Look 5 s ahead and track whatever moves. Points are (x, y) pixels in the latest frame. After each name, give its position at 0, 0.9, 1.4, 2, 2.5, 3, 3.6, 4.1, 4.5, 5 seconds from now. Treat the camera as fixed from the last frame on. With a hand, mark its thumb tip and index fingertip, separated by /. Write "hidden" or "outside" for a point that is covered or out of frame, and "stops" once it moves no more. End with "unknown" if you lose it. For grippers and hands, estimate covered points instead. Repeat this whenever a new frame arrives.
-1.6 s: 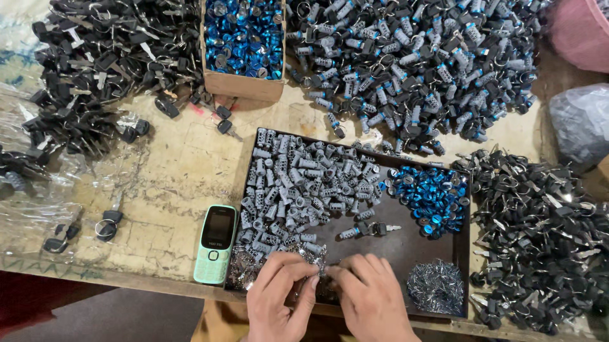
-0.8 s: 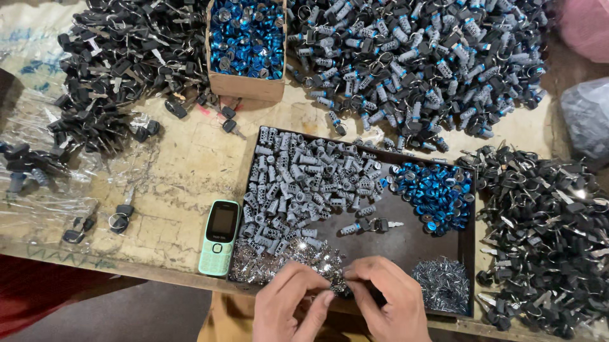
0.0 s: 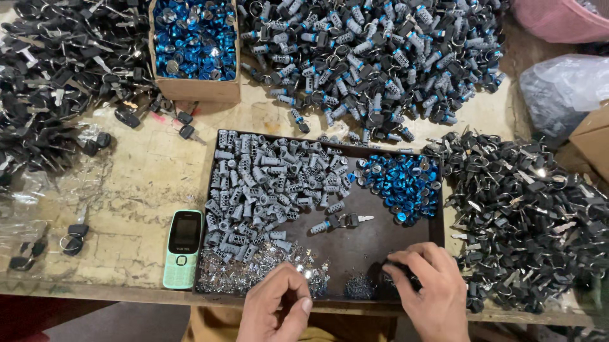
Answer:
left hand: (305, 302)/(297, 302) (305, 296)/(296, 294) (340, 302)/(334, 304) (344, 301)/(340, 304) (346, 301)/(342, 303) (339, 299)/(336, 300) (340, 296)/(335, 299) (342, 299)/(338, 301) (342, 301)/(335, 301) (347, 302)/(340, 303)
right hand: (390, 267)/(395, 257) (376, 252)/(381, 248) (360, 299)/(358, 297) (361, 300)/(359, 296) (359, 300)/(357, 297) (415, 246)/(416, 237) (380, 279)/(387, 276) (353, 302)/(356, 301) (345, 304)/(353, 302) (359, 305)/(362, 298)

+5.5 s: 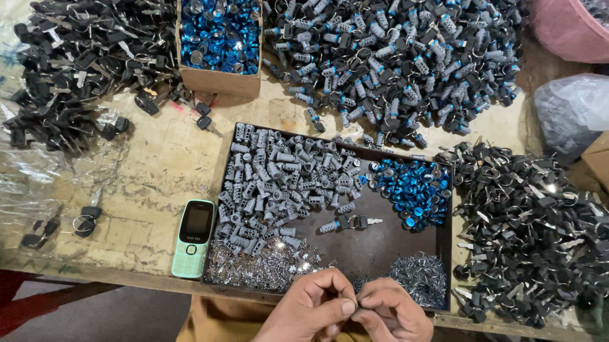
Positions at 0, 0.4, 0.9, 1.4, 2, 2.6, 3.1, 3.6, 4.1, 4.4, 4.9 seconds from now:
grey slotted lock cylinder: hidden hidden hidden (347, 269) (354, 288) (352, 296) (348, 303) (348, 292) hidden hidden hidden
left hand: (353, 306)/(346, 306) (333, 288)/(328, 290) (332, 283)/(325, 284) (329, 277)/(323, 278) (344, 295)/(334, 295) (343, 295)/(333, 294) (342, 304)/(327, 300) (344, 299)/(336, 293) (323, 277)/(316, 275) (310, 266)/(307, 266) (310, 258)/(307, 259)
right hand: (360, 310)/(366, 301) (377, 230)/(375, 220) (356, 211)/(350, 197) (356, 276)/(361, 265) (356, 303)/(358, 279) (354, 299)/(352, 284) (352, 299)/(354, 289) (353, 297)/(357, 285) (345, 268)/(354, 251) (377, 193)/(379, 183) (393, 203)/(392, 194)

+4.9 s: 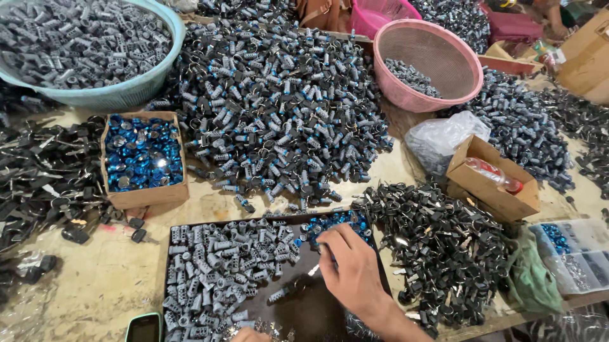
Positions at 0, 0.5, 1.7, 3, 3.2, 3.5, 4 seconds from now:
grey lock cylinder with blue cap and black keys: (293, 286) (293, 286) (293, 286) outside outside outside hidden
left hand: (274, 338)/(272, 340) (286, 338)/(285, 337) outside/(283, 332) outside outside outside outside
right hand: (324, 256)/(321, 248) (291, 336)/(291, 334) outside outside outside/(311, 326) outside/(295, 319) (287, 331)/(281, 321)

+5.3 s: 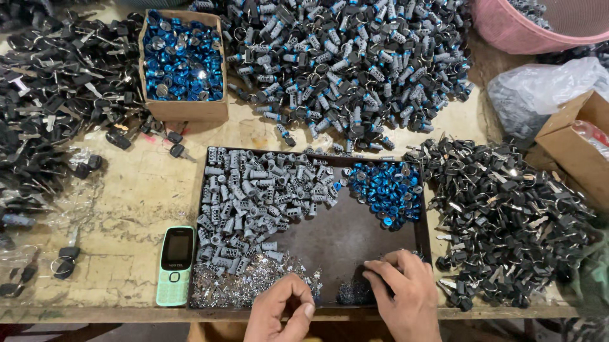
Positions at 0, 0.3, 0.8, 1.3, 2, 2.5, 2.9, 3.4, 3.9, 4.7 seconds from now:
left hand: (309, 308)/(302, 309) (309, 305)/(302, 307) (319, 310)/(313, 309) (340, 304)/(333, 306) (338, 307)/(333, 308) (333, 311)/(329, 311) (339, 313)/(333, 313) (342, 302)/(339, 309) (342, 308)/(337, 309) (320, 295)/(313, 298)
right hand: (366, 276)/(369, 263) (363, 275)/(363, 263) (371, 285)/(369, 284) (356, 301)/(351, 301) (371, 294)/(373, 278) (422, 274)/(424, 267) (422, 269)/(419, 280) (350, 305)/(358, 305) (349, 312)/(359, 309) (312, 216)/(311, 206)

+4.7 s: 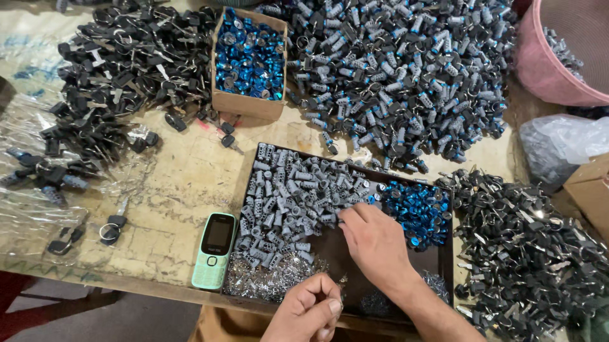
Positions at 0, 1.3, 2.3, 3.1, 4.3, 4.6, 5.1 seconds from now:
grey slotted lock cylinder: hidden (347, 323) hidden hidden hidden hidden (327, 314)
shiny blue lock cap: hidden hidden hidden hidden hidden (351, 308) (332, 317)
left hand: (339, 304)/(332, 305) (339, 322)/(325, 316) (324, 296)/(322, 288) (345, 304)/(340, 291) (331, 305)/(334, 292) (347, 316)/(340, 307) (336, 325)/(330, 285)
right hand: (342, 225)/(344, 215) (349, 323)/(344, 302) (349, 263)/(352, 243) (359, 154)/(357, 145) (410, 228)/(414, 221) (356, 317)/(359, 297) outside/(339, 318)

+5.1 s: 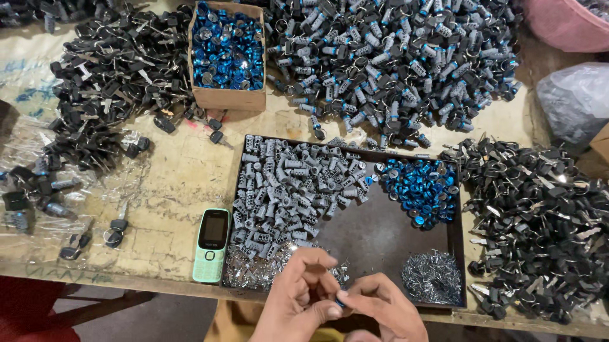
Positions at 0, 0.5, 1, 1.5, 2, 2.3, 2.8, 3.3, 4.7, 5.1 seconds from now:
grey slotted lock cylinder: (332, 300) (334, 288) (336, 286) (340, 291) (339, 296) (342, 298) (323, 289) (346, 315) (356, 231) (356, 231)
shiny blue lock cap: (340, 303) (340, 290) (342, 288) (348, 292) (346, 297) (349, 298) (333, 292) (355, 317) (362, 226) (362, 226)
black-headed keys on a ring: hidden hidden (554, 264) (378, 295) (372, 300) (372, 294) (384, 290) (377, 301) (378, 215) (378, 215)
left hand: (342, 310)/(333, 271) (344, 298)/(336, 285) (344, 291)/(338, 279) (349, 296)/(347, 284) (340, 299)/(350, 286) (351, 308)/(348, 288) (336, 299)/(338, 290) (346, 306)/(357, 315) (311, 278)/(305, 271) (313, 279)/(307, 271)
right hand: (354, 333)/(347, 304) (457, 282)/(469, 260) (555, 270)/(557, 257) (385, 298)/(387, 286) (373, 299)/(378, 290) (365, 298)/(366, 288) (374, 297)/(365, 275) (355, 318)/(361, 305) (352, 254)/(347, 245) (346, 259)/(347, 251)

